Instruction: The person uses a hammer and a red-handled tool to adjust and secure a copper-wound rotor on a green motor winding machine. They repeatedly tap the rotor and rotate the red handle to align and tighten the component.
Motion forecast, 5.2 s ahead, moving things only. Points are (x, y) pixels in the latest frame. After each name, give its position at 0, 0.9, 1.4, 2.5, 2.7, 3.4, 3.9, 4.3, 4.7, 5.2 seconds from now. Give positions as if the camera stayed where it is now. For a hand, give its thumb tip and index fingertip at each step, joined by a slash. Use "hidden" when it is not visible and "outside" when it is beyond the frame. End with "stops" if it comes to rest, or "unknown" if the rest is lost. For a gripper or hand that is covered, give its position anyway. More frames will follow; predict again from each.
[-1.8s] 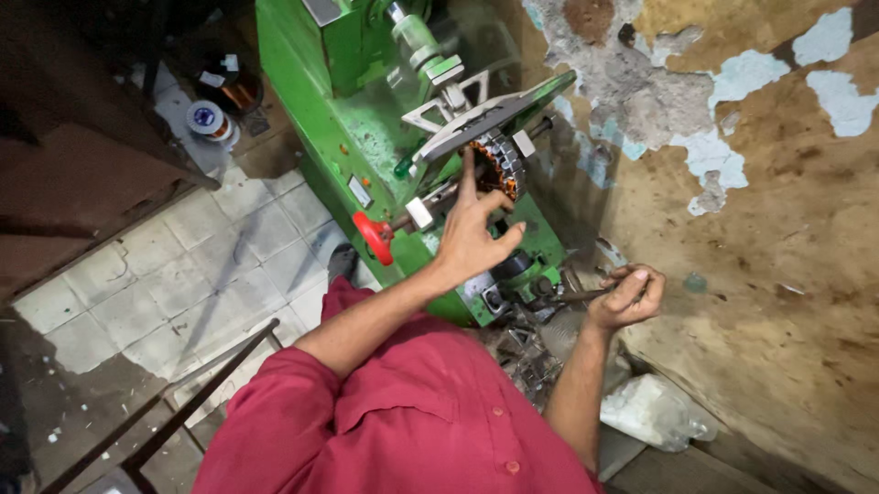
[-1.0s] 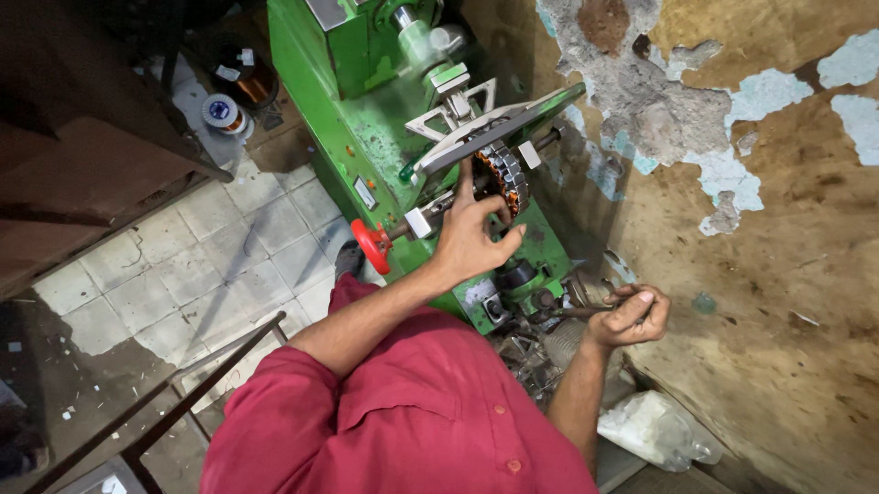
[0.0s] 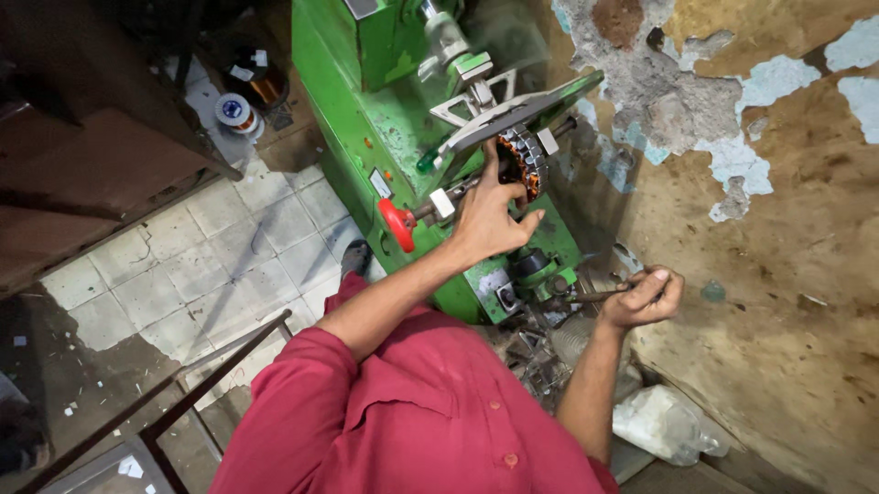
copper-wound rotor: (519, 162) (514, 172) (514, 172) (524, 190) (525, 194) (498, 161) (490, 161) stops
metal lever with clear knob: (599, 295) (622, 298) (622, 298) (622, 298) (622, 298) (579, 314) (517, 339) (511, 337) stops
green winding arm with bent tube: (445, 37) (445, 37) (445, 37) (447, 72) (456, 85) (424, 45) stops
left hand: (537, 217)/(517, 215) (416, 140)/(420, 107) (430, 131)/(451, 92) (520, 106)/(536, 69) (520, 106)/(537, 64) (624, 332)/(636, 299) (487, 318)/(491, 253) (537, 212)/(466, 144) (536, 209)/(473, 136) (535, 210)/(481, 138)
right hand: (668, 271)/(649, 273) (642, 310)/(670, 315) (531, 261)/(542, 264) (505, 171)/(516, 126) (506, 172)/(514, 137) (498, 129)/(502, 114) (523, 186)/(535, 160) (434, 377)/(456, 370) (431, 372)/(452, 369) (431, 369)/(447, 368)

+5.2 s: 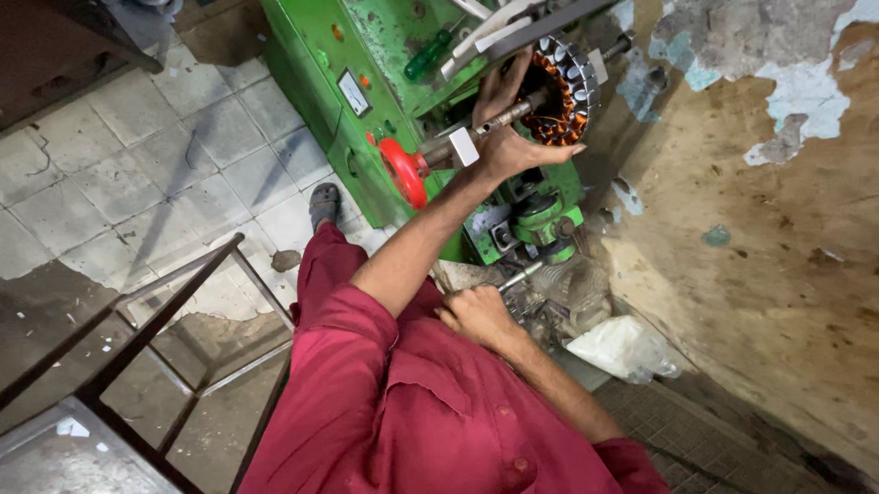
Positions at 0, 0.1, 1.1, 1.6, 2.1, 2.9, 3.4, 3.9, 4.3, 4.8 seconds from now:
copper-wound rotor: (556, 92) (552, 90) (541, 86) (539, 88) (534, 80) (545, 93) (535, 77) (536, 108) (514, 125) (500, 100)
metal lever with clear knob: (514, 280) (513, 278) (514, 283) (523, 292) (551, 276) (614, 254) stops
left hand: (574, 144)/(524, 47) (575, 143)/(526, 49) (578, 133)/(505, 59) (578, 133)/(495, 58) (576, 125)/(506, 66) (579, 136)/(499, 66) (456, 238)/(455, 203) (310, 102)/(285, 70) (301, 87)/(283, 55) (306, 81)/(298, 51)
right hand: (438, 314)/(453, 311) (436, 312)/(450, 309) (444, 325)/(451, 316) (470, 328)/(481, 325) (527, 316)/(525, 310) (691, 216)/(677, 220) (582, 120)/(563, 97) (541, 106)/(518, 88) (524, 116)/(502, 102) (528, 95)/(494, 67)

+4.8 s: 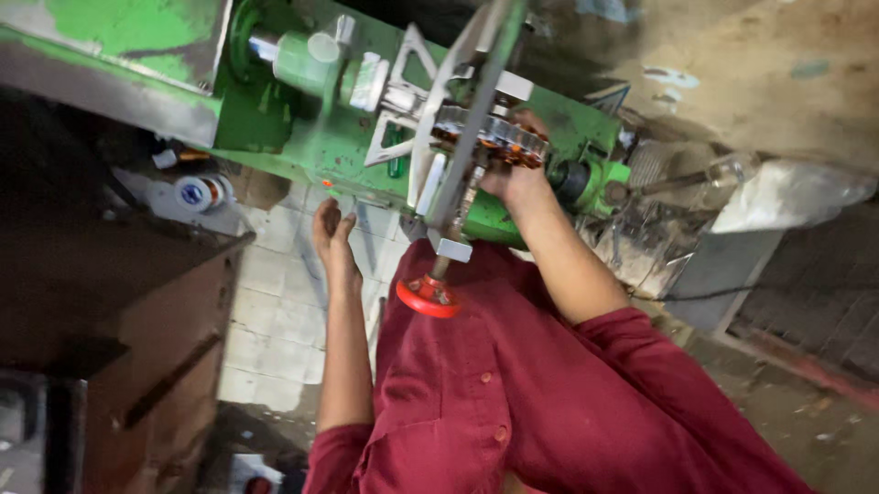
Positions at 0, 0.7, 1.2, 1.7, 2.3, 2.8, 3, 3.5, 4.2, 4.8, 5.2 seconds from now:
copper-wound rotor: (494, 137) (516, 134) (526, 131) (538, 124) (545, 117) (546, 109) stops
red handwheel: (429, 298) (442, 291) (469, 295) (467, 289) (467, 289) (462, 284) (464, 284) (464, 282) stops
left hand: (347, 217)/(329, 197) (455, 262)/(442, 251) (484, 274)/(490, 261) (484, 264)/(489, 253) (484, 260)/(488, 249) (483, 254)/(486, 240) (484, 252)/(487, 239) (482, 249)/(487, 238) (482, 245)/(488, 230) stops
right hand: (516, 110)/(472, 108) (570, 182)/(584, 146) (555, 161)/(577, 133) (560, 153)/(590, 112) (591, 213)/(600, 190) (586, 205)/(600, 175) (579, 201)/(593, 172) (575, 201)/(587, 171) (575, 202)/(580, 171) (579, 203)/(584, 172) (566, 211)/(572, 182)

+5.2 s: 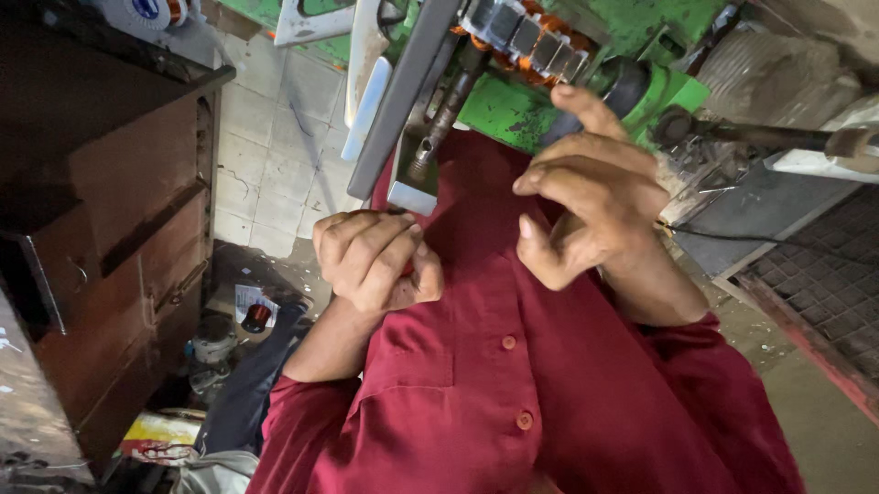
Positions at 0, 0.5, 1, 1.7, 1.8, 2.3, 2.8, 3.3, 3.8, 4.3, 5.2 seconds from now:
copper-wound rotor: (529, 38) (535, 40) (537, 39) (518, 42) (518, 43) (533, 43) (523, 43) (516, 47) (527, 40) (516, 64) (513, 79)
red handwheel: (393, 266) (393, 269) (393, 269) (391, 274) (390, 276) (393, 274) (390, 278) (387, 281) (389, 278) (387, 283) (384, 283)
left hand: (417, 240)/(417, 230) (417, 239)/(420, 232) (418, 238)/(418, 232) (413, 244)/(413, 234) (413, 242)/(413, 236) (423, 246)/(419, 234) (421, 254)/(415, 241) (421, 254)/(412, 243) (430, 257)/(418, 241) (410, 254)/(412, 248) (406, 261)/(406, 261)
right hand: (525, 217)/(536, 184) (525, 214)/(536, 181) (526, 212)/(534, 181) (497, 215)/(504, 194) (487, 217)/(495, 192) (467, 189)/(481, 179) (452, 253)/(460, 233) (443, 247)/(460, 224) (451, 231)/(460, 215) (502, 209)/(512, 217) (494, 115)/(595, 66)

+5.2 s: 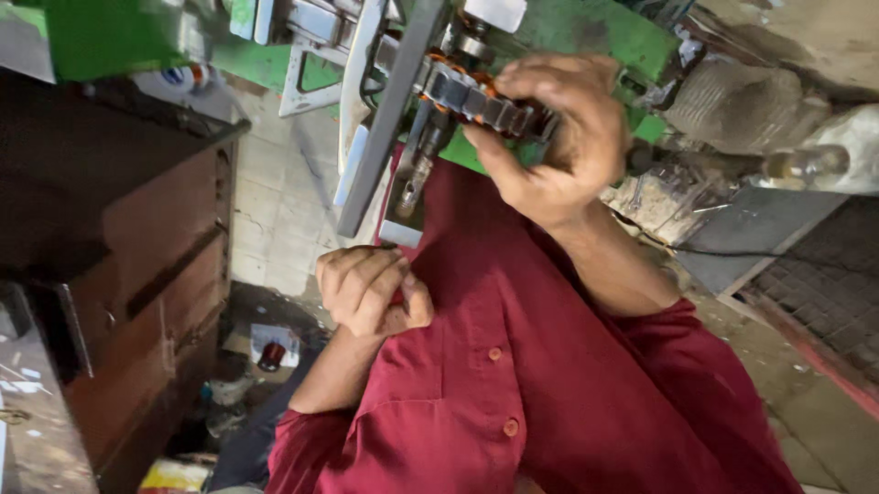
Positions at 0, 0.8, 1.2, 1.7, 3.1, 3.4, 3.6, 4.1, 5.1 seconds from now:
copper-wound rotor: (481, 99) (454, 129) (454, 129) (459, 108) (526, 111) stops
red handwheel: (385, 291) (383, 316) (387, 322) (395, 319) (432, 323) stops
metal lever with clear knob: (742, 166) (727, 211) (803, 254) stops
green winding arm with bent tube: hidden (149, 37) (149, 37) (149, 37) hidden hidden outside outside (287, 30)
left hand: (403, 267)/(401, 264) (399, 285)/(394, 282) (400, 282)/(396, 280) (400, 277)/(401, 272) (318, 243)/(288, 237) unknown
right hand: (467, 130)/(540, 81) (805, 195)/(815, 194) (836, 128)/outside (517, 136)/(540, 118) (500, 217)/(511, 205) (488, 197)/(496, 187) (491, 164)/(493, 151) (500, 167)/(477, 119) (506, 165)/(485, 123)

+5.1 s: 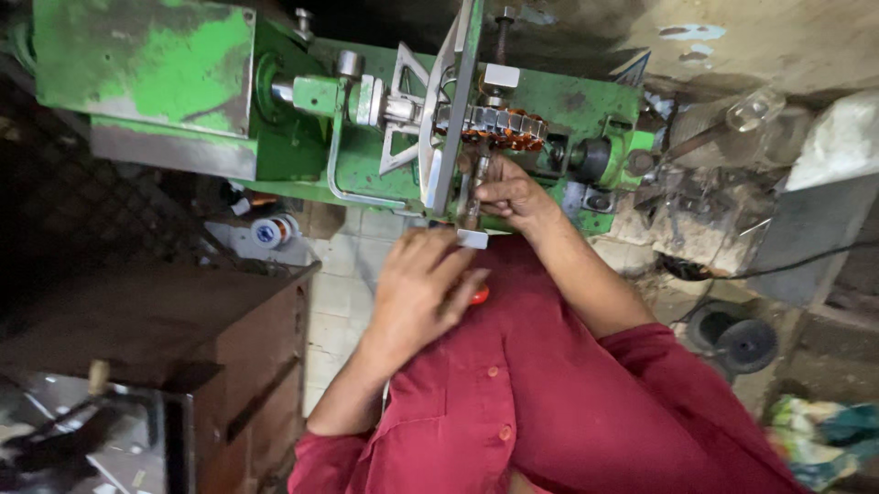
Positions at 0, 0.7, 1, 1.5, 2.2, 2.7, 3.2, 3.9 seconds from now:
copper-wound rotor: (499, 126) (461, 136) (461, 129) (471, 133) (472, 130) (465, 118) (466, 123) (465, 127)
metal lever with clear knob: (706, 136) (706, 136) (654, 204) (597, 253) (599, 261) (595, 265) (605, 260) (650, 201)
left hand: (478, 266)/(467, 230) (487, 186)/(415, 151) (480, 178)/(418, 147) (482, 181)/(419, 149) (532, 141)/(412, 142) (521, 128)/(419, 136) (517, 136)/(421, 133) (513, 137)/(442, 125)
right hand: (483, 191)/(467, 169) (738, 188)/(754, 174) (636, 224)/(655, 231) (551, 332)/(545, 313) (545, 339)/(537, 324) (567, 345)/(558, 335) (565, 336)/(561, 328) (667, 178)/(674, 176)

